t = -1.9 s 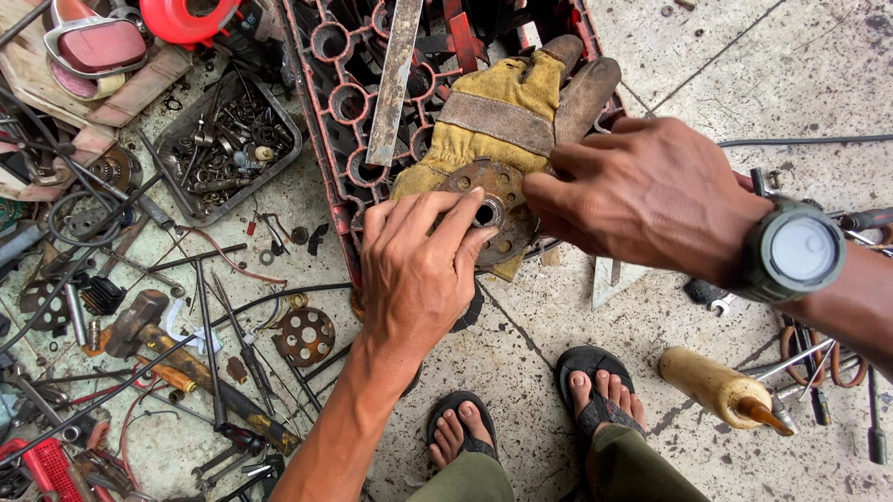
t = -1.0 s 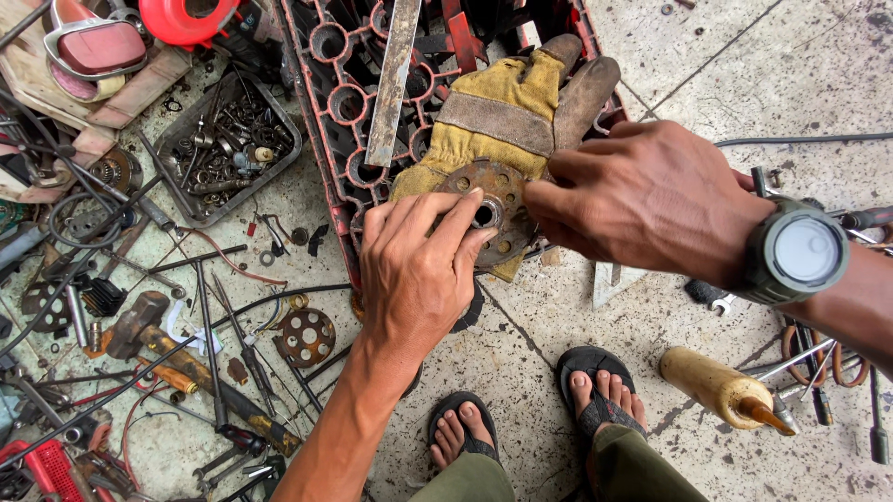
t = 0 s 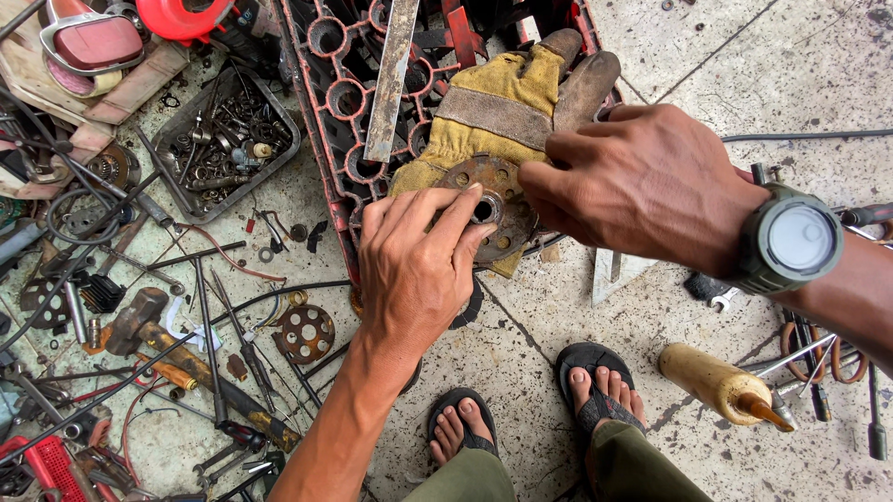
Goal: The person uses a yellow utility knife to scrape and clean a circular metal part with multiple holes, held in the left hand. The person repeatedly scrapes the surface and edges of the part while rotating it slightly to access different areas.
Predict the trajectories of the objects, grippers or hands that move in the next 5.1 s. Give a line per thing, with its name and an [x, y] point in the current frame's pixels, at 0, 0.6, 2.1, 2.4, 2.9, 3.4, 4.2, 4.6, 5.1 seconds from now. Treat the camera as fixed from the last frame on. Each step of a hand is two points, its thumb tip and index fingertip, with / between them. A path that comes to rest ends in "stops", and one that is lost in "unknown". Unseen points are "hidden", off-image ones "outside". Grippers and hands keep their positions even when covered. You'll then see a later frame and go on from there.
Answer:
left hand: [493, 222]/[481, 193] [493, 223]/[478, 194] [494, 265]/[465, 173] [494, 270]/[465, 173] [492, 268]/[468, 172] [488, 268]/[470, 177] stops
right hand: [527, 192]/[569, 183] [531, 208]/[570, 194] [581, 207]/[581, 179] [568, 204]/[576, 181] [570, 197]/[582, 181] [569, 201]/[585, 182] [577, 214]/[590, 182] [576, 204]/[598, 184] [574, 208]/[601, 187]

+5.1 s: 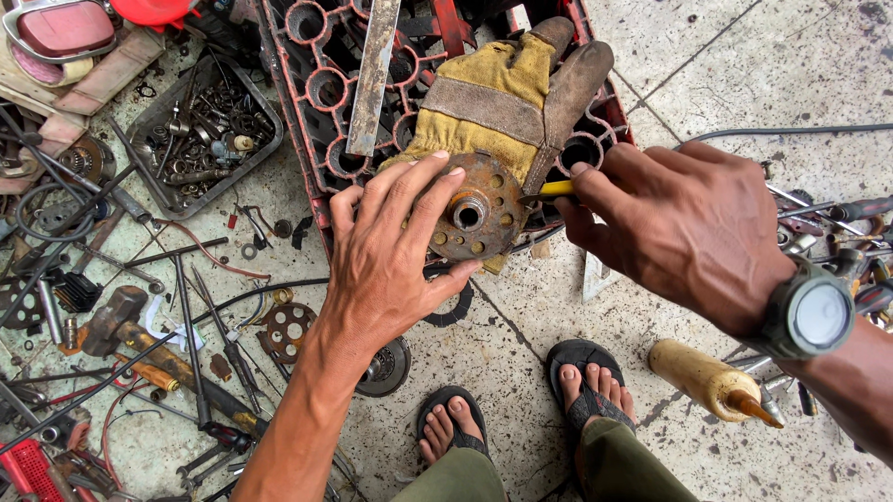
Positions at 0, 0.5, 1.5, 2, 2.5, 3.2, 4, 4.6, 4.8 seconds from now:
yellow utility knife: [568, 187] [568, 191] [561, 213] [559, 214] [559, 214] [555, 219] [582, 204] [545, 222] [540, 210]
left hand: [478, 269]/[458, 175] [478, 271]/[458, 174] [478, 269]/[456, 175] [480, 270]/[456, 175] [480, 270]/[456, 175] [482, 268]/[457, 173] [466, 222]/[462, 187] [483, 234]/[451, 217] [480, 226]/[448, 212]
right hand: [565, 206]/[593, 185] [563, 208]/[592, 186] [561, 230]/[584, 210] [562, 227]/[583, 214] [556, 235]/[577, 209] [554, 227]/[572, 220] [586, 222]/[602, 189] [531, 237]/[556, 234] [526, 222]/[551, 224]

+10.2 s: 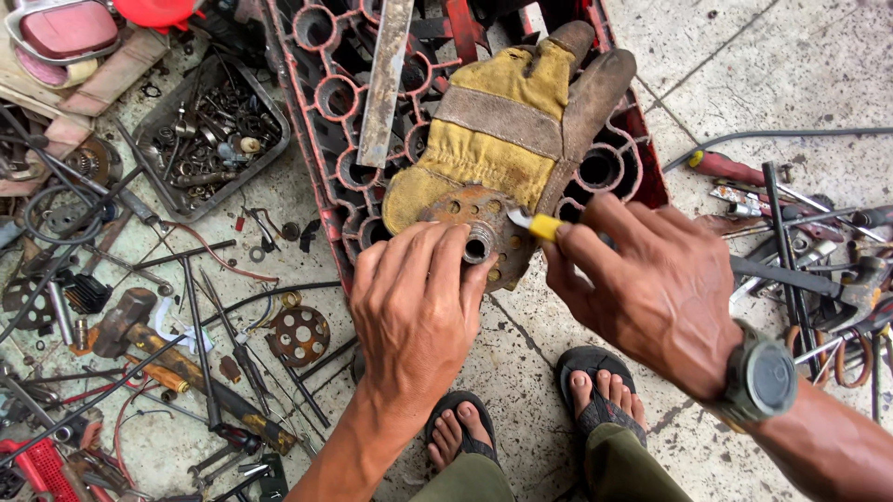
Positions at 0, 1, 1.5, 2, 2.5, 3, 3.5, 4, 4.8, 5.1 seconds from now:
yellow utility knife: [554, 229] [546, 232] [543, 237] [548, 227] [547, 222] [568, 242] [556, 239] [555, 232] [550, 230] [544, 225]
left hand: [494, 250]/[467, 233] [491, 255]/[464, 235] [488, 256]/[464, 237] [491, 255]/[464, 236] [493, 256]/[466, 236] [460, 254]/[463, 227] stops
right hand: [545, 238]/[568, 244] [538, 245]/[555, 240] [533, 248]/[555, 250] [539, 238]/[558, 237] [540, 226]/[568, 239] [561, 245]/[592, 263] [548, 242]/[573, 255] [553, 240]/[571, 241] stops

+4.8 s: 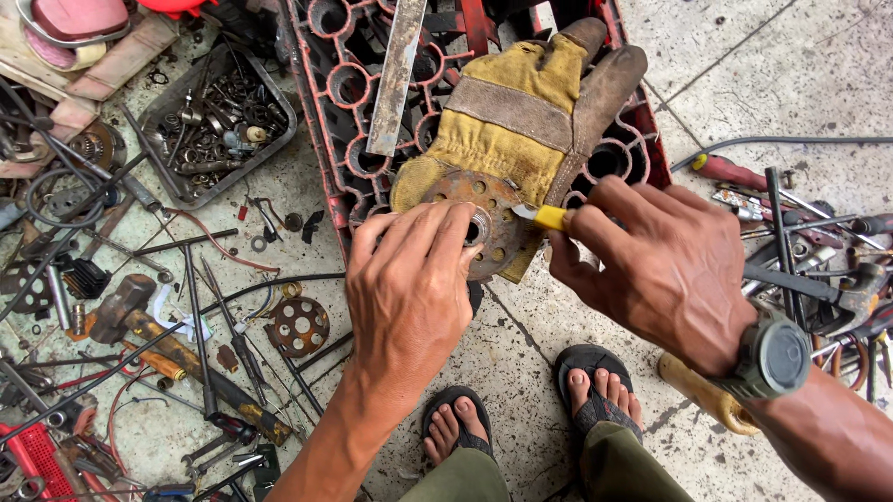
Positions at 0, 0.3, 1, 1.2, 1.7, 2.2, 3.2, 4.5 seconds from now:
yellow utility knife: [560, 219] [554, 214] [554, 207] [549, 204] [548, 216] [547, 201] [547, 207] [589, 195]
left hand: [475, 237]/[471, 207] [472, 238]/[471, 209] [476, 239]/[472, 209] [474, 236]/[472, 209] [470, 239]/[468, 209] [475, 237]/[470, 210] [475, 238]/[470, 208] [466, 230]/[492, 213]
right hand: [551, 221]/[585, 237] [551, 217]/[581, 231] [545, 209]/[582, 225] [542, 208]/[573, 217] [543, 217]/[574, 229] [538, 207]/[571, 216] [538, 209]/[571, 221] [583, 217]/[591, 192]

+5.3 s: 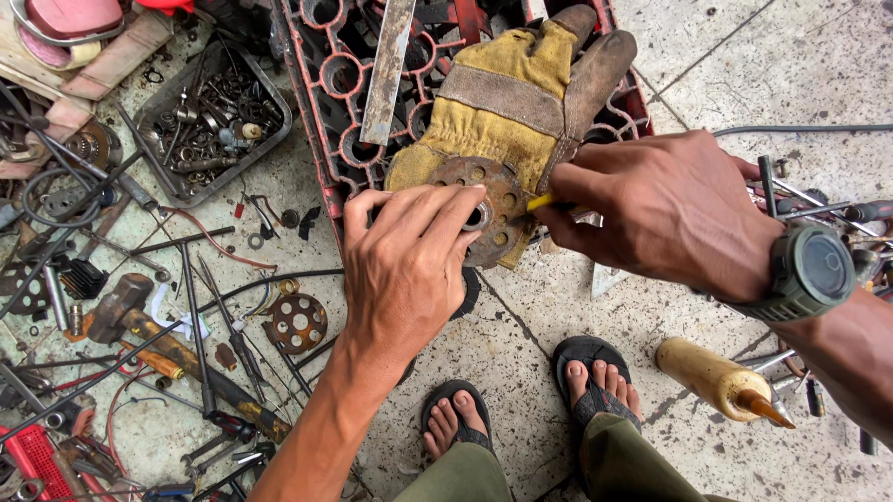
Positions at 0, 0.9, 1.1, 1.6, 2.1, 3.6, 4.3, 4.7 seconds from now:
yellow utility knife: [550, 198] [548, 204] [545, 211] [554, 196] [553, 197] [567, 186] [559, 206] [566, 192]
right hand: [547, 204]/[589, 208] [548, 213]/[586, 207] [548, 218]/[585, 214] [550, 209]/[594, 200] [553, 209]/[594, 201] [559, 202]/[608, 200] [563, 224]/[600, 208] [561, 208]/[609, 202]

